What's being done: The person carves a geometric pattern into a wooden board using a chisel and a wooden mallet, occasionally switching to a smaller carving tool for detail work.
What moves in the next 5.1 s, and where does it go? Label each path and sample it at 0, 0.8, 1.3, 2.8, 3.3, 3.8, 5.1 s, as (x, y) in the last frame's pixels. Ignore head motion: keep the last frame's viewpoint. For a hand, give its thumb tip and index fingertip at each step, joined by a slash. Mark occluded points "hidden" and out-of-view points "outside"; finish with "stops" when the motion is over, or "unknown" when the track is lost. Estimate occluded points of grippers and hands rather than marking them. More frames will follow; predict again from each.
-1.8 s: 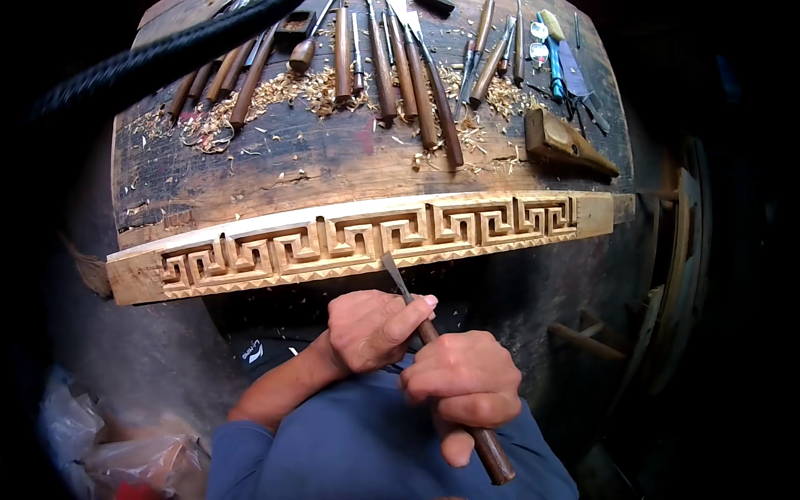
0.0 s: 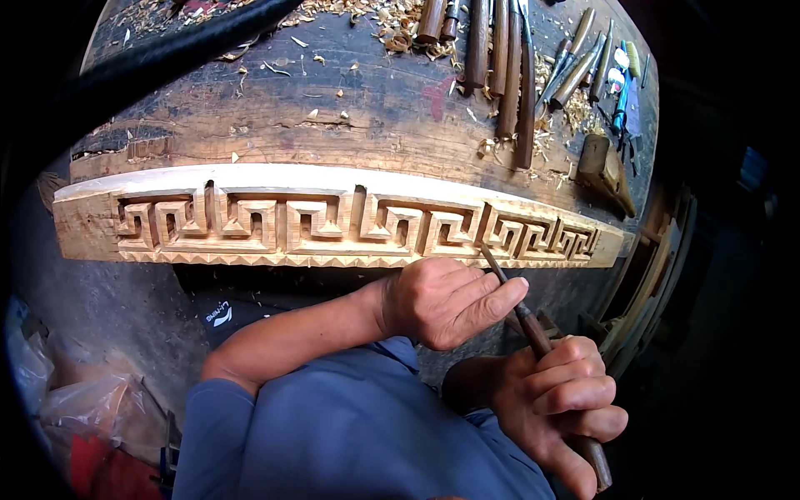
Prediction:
carved wooden board: (356, 222) (356, 222) (356, 222) (356, 222) (356, 222) (356, 222) (440, 218)
chisel with dark wooden handle: (540, 344) (549, 322) (536, 351) (542, 358) (552, 343) (557, 318) (578, 361)
left hand: (487, 302)/(521, 279) (488, 290)/(522, 263) (490, 302)/(515, 294) (490, 297)/(511, 289) (492, 291)/(529, 275) (496, 278)/(526, 255) (435, 251)/(454, 245)
right hand: outside/(571, 422) (613, 462)/(584, 382) (572, 487)/(554, 426) outside/(558, 433) (605, 490)/(580, 431) (636, 457)/(602, 392) (613, 451)/(587, 413)

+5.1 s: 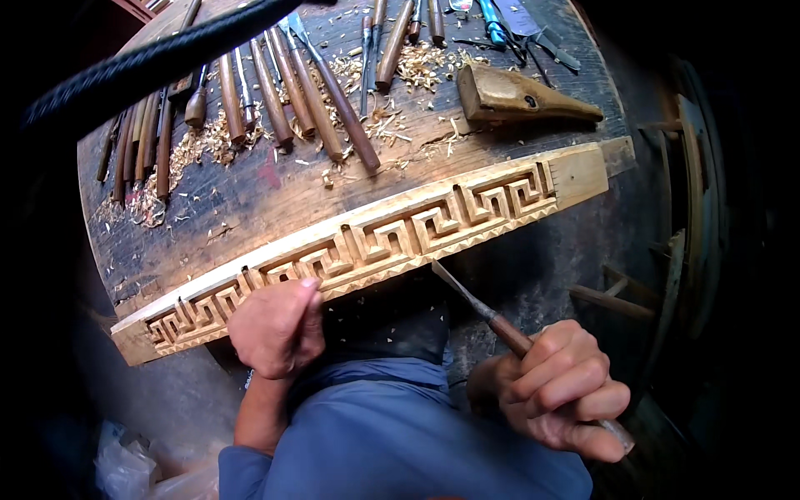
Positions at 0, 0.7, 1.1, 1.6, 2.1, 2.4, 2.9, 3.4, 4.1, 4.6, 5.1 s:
carved wooden board: (350, 250) (346, 256) (346, 256) (346, 256) (346, 256) (346, 256) (344, 256) (343, 256) (343, 255) (339, 251) (305, 261)
chisel with dark wooden handle: (522, 345) (490, 304) (524, 304) (501, 293) (482, 292) (485, 305) (492, 299) (478, 299) (494, 314) (554, 323) (538, 338)
left hand: (319, 287)/(312, 280) (449, 326)/(435, 297) (447, 326)/(432, 298) (448, 326)/(432, 300) (447, 325)/(432, 299) (440, 319)/(425, 298) (325, 266)/(312, 254) (328, 267)/(319, 258) (318, 257)/(308, 255) (368, 291)/(314, 217) (290, 303)/(252, 243)
right hand: (611, 465)/(563, 411) (610, 454)/(543, 370) (668, 410)/(601, 368) (648, 408)/(569, 340) (611, 418)/(531, 345) (583, 453)/(524, 366) (626, 436)/(553, 367) (607, 439)/(532, 364) (575, 381)/(503, 339) (668, 381)/(607, 363) (624, 450)/(586, 384)

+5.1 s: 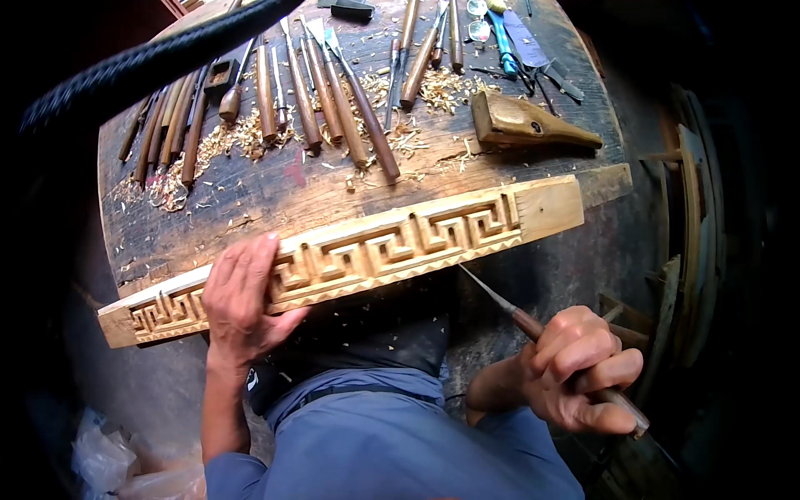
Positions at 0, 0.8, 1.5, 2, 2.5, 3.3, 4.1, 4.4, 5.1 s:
carved wooden board: (319, 262) (300, 274) (294, 269) (294, 269) (294, 269) (294, 269) (258, 260) (256, 266) (267, 266)
chisel with dark wooden handle: (540, 335) (528, 321) (514, 315) (544, 309) (500, 215) (453, 141) (446, 138) (448, 144) (445, 147)
left hand: (301, 300)/(273, 236) (310, 290)/(283, 257) (435, 337)/(416, 298) (438, 330)/(418, 293) (440, 464)/(445, 464) (366, 383)/(363, 376) (285, 264)/(240, 234) (274, 274)/(235, 242) (191, 143)/(184, 139)
right hand: (623, 440)/(585, 378) (610, 445)/(570, 380) (612, 450)/(567, 373) (618, 463)/(585, 368) (372, 160)/(415, 161) (414, 98)/(443, 111) (404, 84)/(437, 100) (413, 88)/(436, 107) (438, 82)/(449, 96)

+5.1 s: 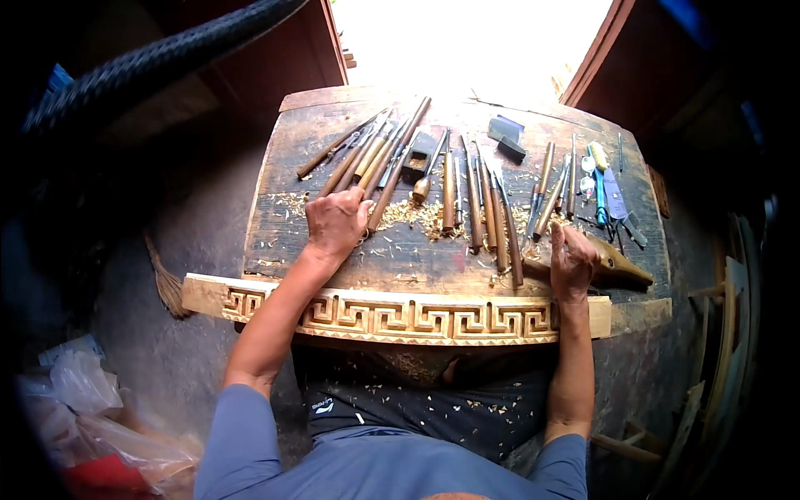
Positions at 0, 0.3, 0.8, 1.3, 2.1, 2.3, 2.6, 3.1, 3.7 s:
left hand: (369, 200)/(364, 194) (377, 203)/(368, 202) (370, 206)/(359, 202) (367, 193)/(359, 200) (310, 184)/(305, 180) (304, 182)/(296, 168) (326, 182)/(321, 181) (365, 214)/(354, 212) (371, 227)/(358, 209)
right hand: (557, 225)/(559, 236) (564, 232)/(564, 237) (546, 228)/(548, 235) (540, 239)/(542, 248) (536, 247)/(539, 257) (535, 249)/(537, 257) (536, 247)/(537, 259) (530, 251)/(533, 258) (558, 236)/(560, 246)

